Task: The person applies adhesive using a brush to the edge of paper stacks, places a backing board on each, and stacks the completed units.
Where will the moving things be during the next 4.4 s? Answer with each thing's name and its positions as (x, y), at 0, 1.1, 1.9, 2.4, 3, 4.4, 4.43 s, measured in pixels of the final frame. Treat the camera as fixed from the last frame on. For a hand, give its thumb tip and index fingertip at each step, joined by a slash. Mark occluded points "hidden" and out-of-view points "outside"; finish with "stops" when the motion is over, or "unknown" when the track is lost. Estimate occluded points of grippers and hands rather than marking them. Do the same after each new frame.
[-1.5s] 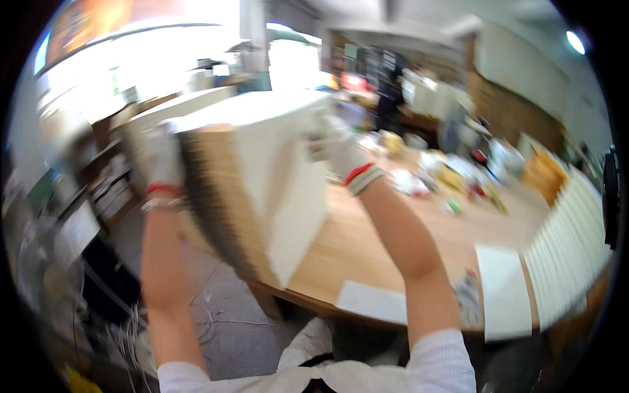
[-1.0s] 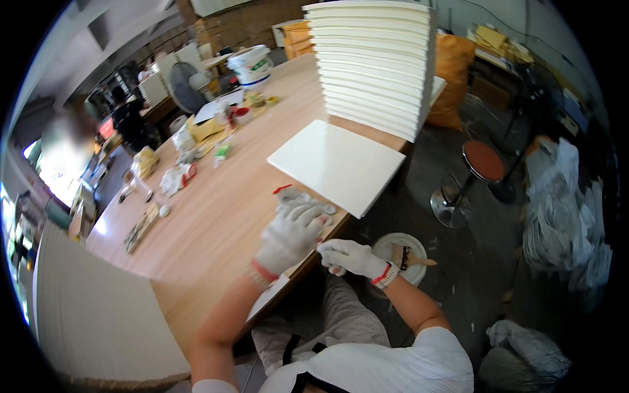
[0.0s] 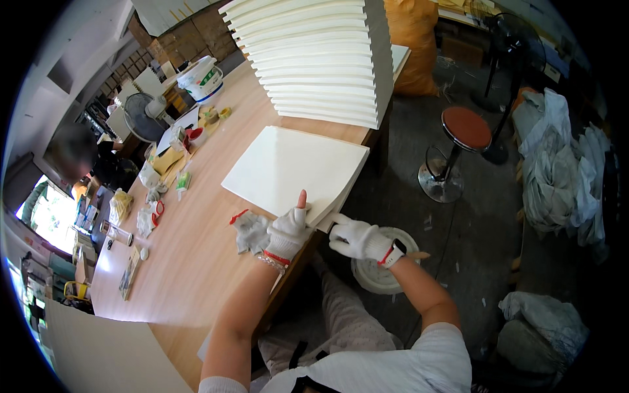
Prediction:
white paper stack: (296, 174) (282, 160) (194, 292) (193, 296) (189, 297) (173, 295) (173, 295)
printed paper cover strip: (204, 348) (204, 348) (204, 348) (204, 348) (204, 348) (203, 334) (202, 331)
left hand: (311, 224)/(298, 189) (266, 179)/(275, 180) (185, 320)/(186, 323) (188, 326)/(188, 329) (227, 364)/(204, 355) (213, 352)/(206, 344) (211, 351)/(205, 345)
right hand: (334, 245)/(339, 241) (345, 183)/(337, 182) (223, 271)/(229, 269) (222, 274)/(224, 270) (227, 276)/(234, 269) (233, 299)/(231, 297) (234, 300)/(232, 296)

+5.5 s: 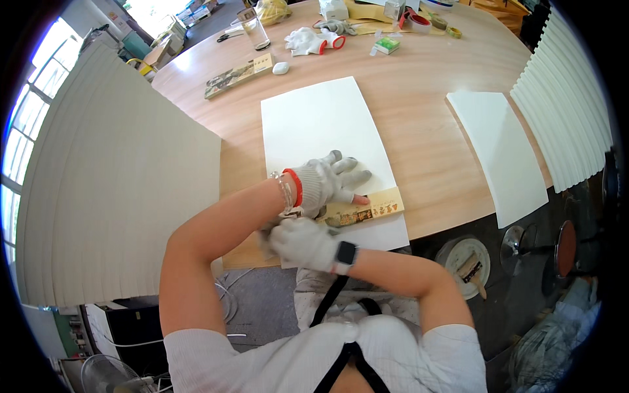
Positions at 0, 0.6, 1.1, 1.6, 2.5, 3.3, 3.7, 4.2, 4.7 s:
white paper stack: (319, 138) (319, 138) (318, 152) (261, 123) (45, 171) hidden hidden hidden hidden
white paper stack: (499, 152) (499, 152) (499, 152) (499, 152) (499, 152) (499, 152) (507, 141) (439, 128) (323, 155)
loose work glove with red cuff: (275, 236) (444, 163) (454, 180) stops
printed paper cover strip: (344, 211) (339, 213) (326, 206) (257, 200) (38, 237) hidden hidden hidden hidden
left hand: (312, 201)/(366, 201) (311, 208)/(356, 196) (300, 215)/(312, 224) (238, 231)/(244, 218) (27, 249)/(36, 242) (440, 220)/(456, 212) (499, 159)/(498, 163) (384, 123)/(387, 126) (279, 184)/(273, 190)
right hand: (282, 251)/(283, 243) (425, 177)/(423, 163) (371, 145)/(366, 153) (368, 109)/(352, 94) (48, 119)/(69, 104) (519, 230)/(503, 219) (543, 214)/(517, 194) (509, 147)/(489, 151) (386, 165)/(384, 157)

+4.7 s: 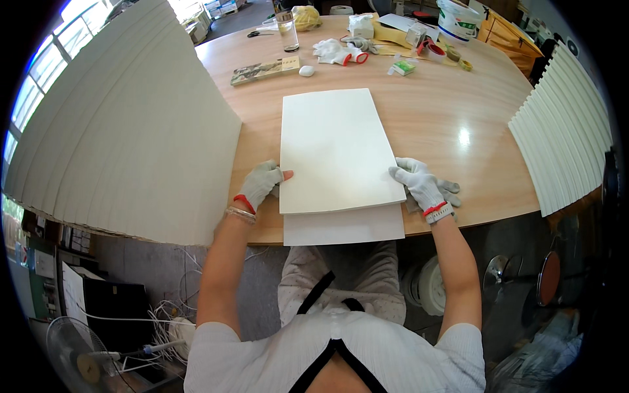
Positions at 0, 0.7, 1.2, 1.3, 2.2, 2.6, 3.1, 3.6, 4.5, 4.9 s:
white paper stack: (336, 150) (335, 153) (338, 152) (340, 153) (350, 137) (350, 137) (350, 137) (350, 137) (340, 142) (319, 139)
loose work glove with red cuff: (440, 192) (440, 192) (440, 192) (440, 192) (440, 192) (440, 192) (456, 184) (301, 210) (466, 196) (466, 196)
printed paper cover strip: (343, 227) (343, 227) (343, 227) (343, 227) (350, 217) (337, 203) (347, 202) (354, 205) (337, 194) (302, 183)
left hand: (291, 171)/(283, 177) (290, 177)/(279, 179) (289, 234)/(277, 208) (290, 234)/(277, 208) (298, 224)/(307, 206) (296, 202)/(289, 196) (314, 191)/(365, 199) (342, 201)/(369, 190) (309, 202)/(329, 214) (283, 183)/(285, 196)
right hand: (390, 169)/(389, 163) (392, 175)/(389, 167) (390, 178)/(392, 178) (390, 179)/(392, 177) (390, 202)/(385, 198) (375, 197)/(381, 193) (443, 174)/(444, 163) (278, 229)/(277, 221) (377, 150)/(370, 157) (365, 124)/(360, 123)

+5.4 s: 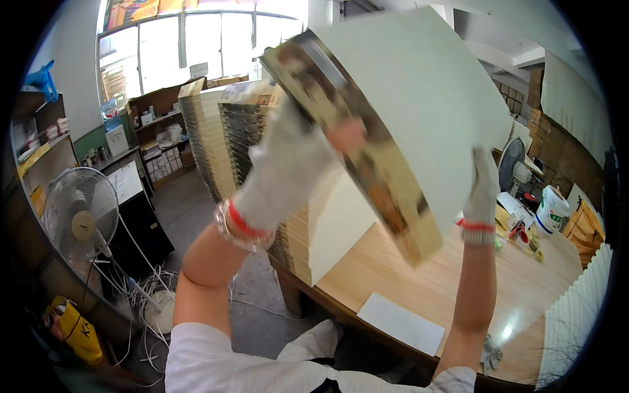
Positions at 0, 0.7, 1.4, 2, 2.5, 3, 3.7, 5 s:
white paper stack: (413, 118) (306, 91) (311, 98) (301, 88) (295, 79) stops
printed paper cover strip: (359, 152) (266, 102) (269, 106) (293, 81) stops
left hand: (355, 147)/(346, 112) (238, 88)/(234, 96) (209, 95)/(223, 102) (314, 144)/(291, 95) (291, 140)/(272, 103) (223, 125)/(204, 110) (182, 148)/(183, 145) (207, 180)/(205, 181)
right hand: (476, 152)/(468, 142) (365, 83)/(368, 102) (408, 91)/(402, 97) (411, 91)/(402, 98) (428, 104)/(413, 107) (497, 209)/(485, 206) (520, 246)/(510, 244) (531, 295)/(522, 293)

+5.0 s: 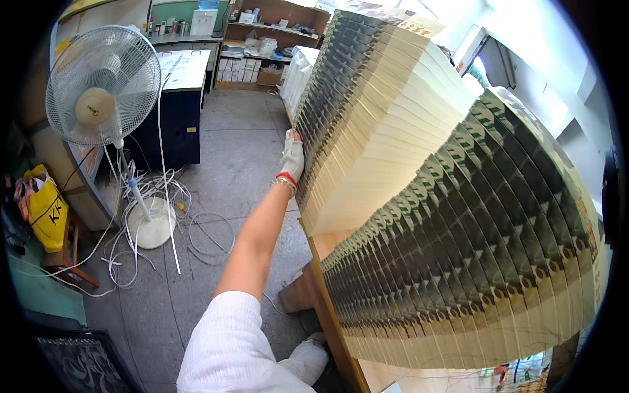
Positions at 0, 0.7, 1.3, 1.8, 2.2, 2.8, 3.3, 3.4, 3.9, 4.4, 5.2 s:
left hand: (294, 134)/(288, 130) (322, 69)/(311, 58) (333, 98)/(322, 75) (344, 52)/(335, 45) (316, 38)/(313, 44) (309, 80)/(297, 75) (432, 267)/(435, 218) (450, 310)/(464, 264) (469, 366)/(507, 311) (431, 388)/(476, 366) (463, 362)/(509, 328)

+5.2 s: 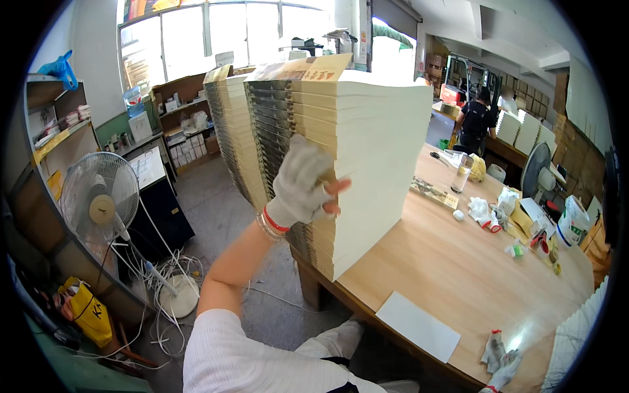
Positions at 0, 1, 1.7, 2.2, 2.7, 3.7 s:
left hand: (336, 206)/(336, 159) (261, 118)/(246, 102) (315, 240)/(303, 222) (326, 276)/(318, 255) (343, 301)/(328, 279) (358, 292)/(337, 268)

